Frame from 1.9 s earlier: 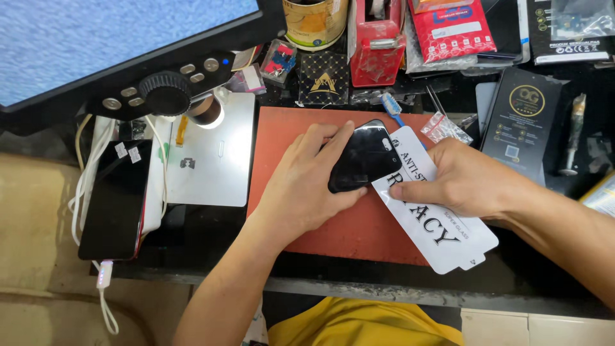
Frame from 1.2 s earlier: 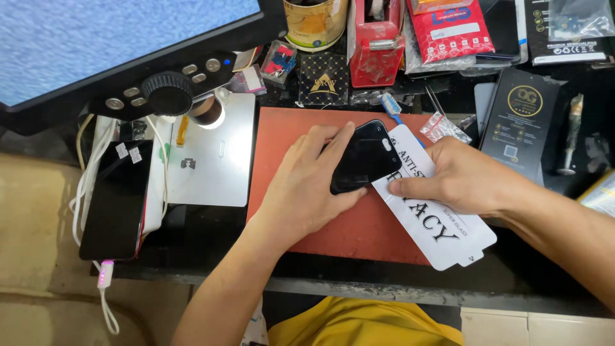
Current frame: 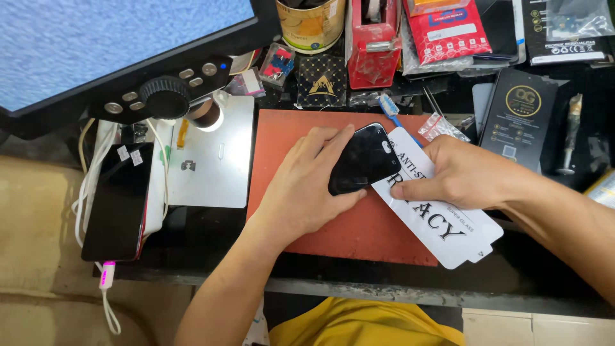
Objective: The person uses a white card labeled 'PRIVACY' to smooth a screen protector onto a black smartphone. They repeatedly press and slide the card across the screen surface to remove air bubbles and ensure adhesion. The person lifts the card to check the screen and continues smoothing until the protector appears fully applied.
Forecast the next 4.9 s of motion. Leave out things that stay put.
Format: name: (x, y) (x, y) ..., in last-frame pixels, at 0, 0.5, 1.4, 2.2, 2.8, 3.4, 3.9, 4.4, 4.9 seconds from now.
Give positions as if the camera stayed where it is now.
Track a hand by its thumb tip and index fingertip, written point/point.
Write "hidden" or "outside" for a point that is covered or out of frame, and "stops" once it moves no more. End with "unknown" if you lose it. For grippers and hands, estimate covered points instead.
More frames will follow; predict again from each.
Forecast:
white PRIVACY card: (435, 199) (435, 201) (440, 203) (439, 207) (439, 198) (446, 194) (439, 189) stops
right hand: (396, 195)/(417, 202) (396, 198)/(419, 204) (395, 197)/(417, 204) (398, 202)/(421, 208) (404, 167)/(426, 173) (401, 153)/(399, 157) (403, 161)/(440, 172) (401, 164)/(431, 176) (401, 176)/(415, 187)

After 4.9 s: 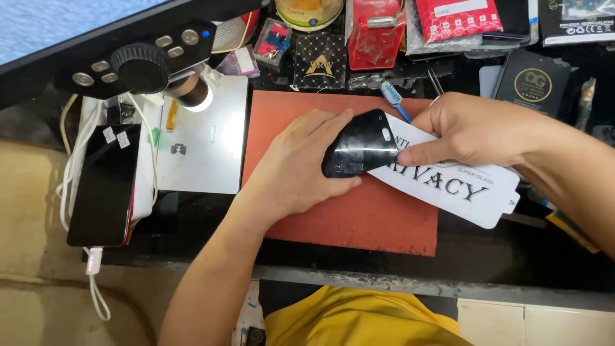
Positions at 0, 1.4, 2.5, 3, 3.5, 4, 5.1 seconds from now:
white PRIVACY card: (440, 171) (440, 173) (423, 176) (423, 180) (426, 183) (426, 183) (425, 188)
left hand: (359, 182)/(355, 112) (358, 180)/(355, 112) (355, 172)/(355, 98) (355, 174)/(353, 102) stops
right hand: (402, 162)/(417, 173) (400, 161)/(424, 173) (388, 177)/(385, 176) (385, 179)/(391, 187) (388, 184)/(394, 185) (389, 187)/(393, 184) (388, 193)/(398, 190)

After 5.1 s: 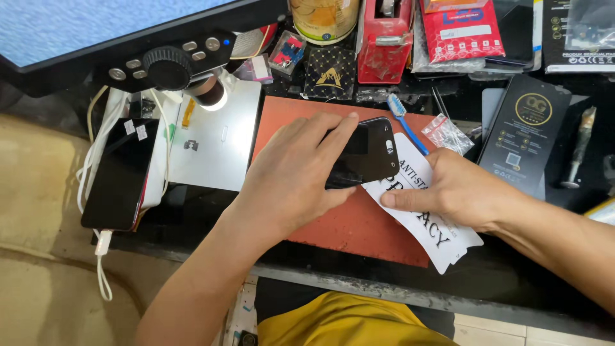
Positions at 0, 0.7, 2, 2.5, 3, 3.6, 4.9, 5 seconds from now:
black smartphone: (357, 155) (354, 152) (350, 138) (339, 136) (339, 137) (336, 137) (330, 146) (331, 146)
white PRIVACY card: (421, 202) (418, 201) (416, 184) (412, 177) (415, 181) (407, 182) (392, 207) (392, 207)
left hand: (353, 189)/(353, 117) (353, 184)/(350, 117) (346, 175)/(330, 102) (334, 163)/(318, 107) (336, 165)/(321, 109) (333, 165)/(316, 109) (323, 174)/(306, 116) (323, 174)/(307, 115)
right hand: (385, 203)/(395, 201) (382, 196)/(398, 205) (382, 169)/(386, 177) (377, 159)/(383, 172) (373, 163)/(380, 166) (368, 163)/(374, 171) (355, 175)/(365, 190) (356, 175)/(364, 190)

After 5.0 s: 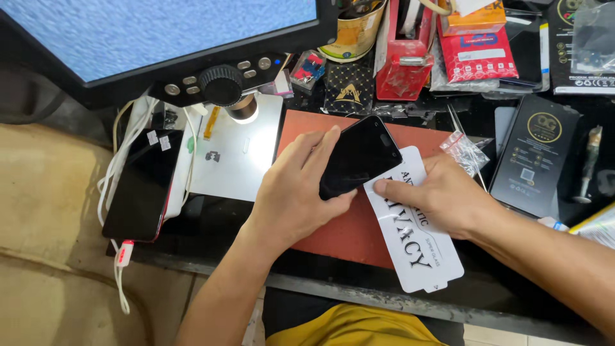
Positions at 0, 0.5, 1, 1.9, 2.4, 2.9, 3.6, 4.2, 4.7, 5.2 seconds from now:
black smartphone: (357, 159) (358, 158) (360, 158) (362, 157) (366, 157) (368, 154) (361, 157) (363, 159) stops
white PRIVACY card: (414, 219) (411, 223) (410, 224) (412, 226) (411, 229) (415, 221) (410, 214) (409, 229) (410, 232) (411, 236)
left hand: (347, 186)/(336, 129) (349, 186)/(337, 129) (351, 185)/(339, 129) (353, 185)/(339, 129) (353, 184)/(344, 129) (363, 191)/(344, 119) (357, 193)/(331, 132) (358, 187)/(338, 136) stops
right hand: (377, 188)/(386, 202) (378, 190)/(388, 206) (377, 192)/(391, 208) (377, 190)/(389, 208) (376, 193)/(394, 213) (378, 186)/(387, 203) (381, 182)/(389, 194) (376, 188)/(386, 207) (374, 191)/(387, 211) (372, 194)/(393, 212)

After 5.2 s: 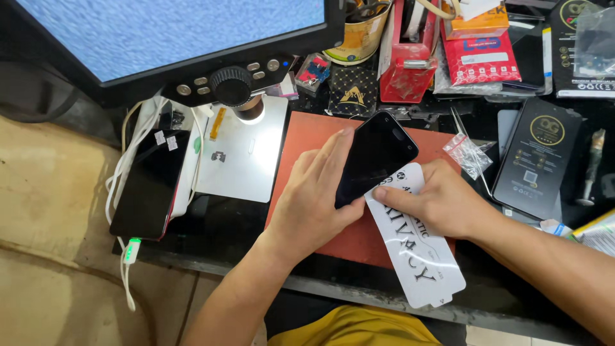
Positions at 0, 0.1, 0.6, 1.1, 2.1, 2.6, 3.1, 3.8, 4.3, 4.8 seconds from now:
black smartphone: (372, 159) (372, 158) (372, 156) (370, 159) (334, 205) (315, 204) (317, 199) (315, 198) (307, 200) (306, 196)
white PRIVACY card: (415, 235) (413, 234) (438, 223) (454, 211) (376, 207) (362, 201) (367, 191) (345, 181) (322, 176) (314, 172)
left hand: (360, 191)/(348, 134) (359, 191)/(347, 133) (369, 190)/(339, 126) (367, 190)/(346, 128) (306, 212)/(315, 178) (286, 205)/(289, 163) (291, 200)/(297, 164) (295, 205)/(285, 190) (300, 203)/(286, 188) (301, 199)/(282, 187)
right hand: (376, 194)/(397, 212) (376, 193)/(393, 211) (396, 180)/(406, 195) (414, 171)/(404, 173) (385, 226)/(376, 212) (368, 217)/(369, 210) (368, 210)/(366, 203) (377, 192)/(352, 176) (337, 179)/(348, 179) (331, 173)/(338, 173)

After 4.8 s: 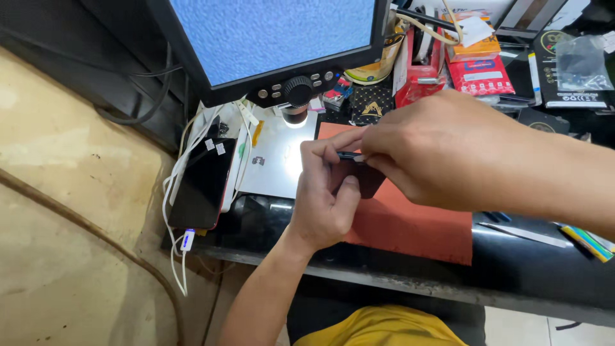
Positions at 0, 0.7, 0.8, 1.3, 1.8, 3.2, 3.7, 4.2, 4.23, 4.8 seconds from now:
white PRIVACY card: (359, 158) (348, 153) (342, 152) (336, 154) hidden (384, 149) (388, 145) (393, 145) (393, 144) (389, 148)
left hand: (351, 179)/(338, 166) (352, 182)/(337, 166) (350, 181)/(335, 163) (349, 185)/(330, 140) (353, 184)/(329, 131) (318, 171)/(316, 172) (322, 168)/(318, 168) (321, 174)/(320, 172) stops
right hand: (375, 157)/(378, 159) (353, 158)/(357, 155) (351, 157)/(341, 152) (347, 155)/(347, 154) (341, 153)/(350, 147) (400, 169)/(397, 144) (411, 169)/(408, 140) (390, 160)/(395, 163) (389, 159)/(395, 163) (386, 156)/(387, 162)

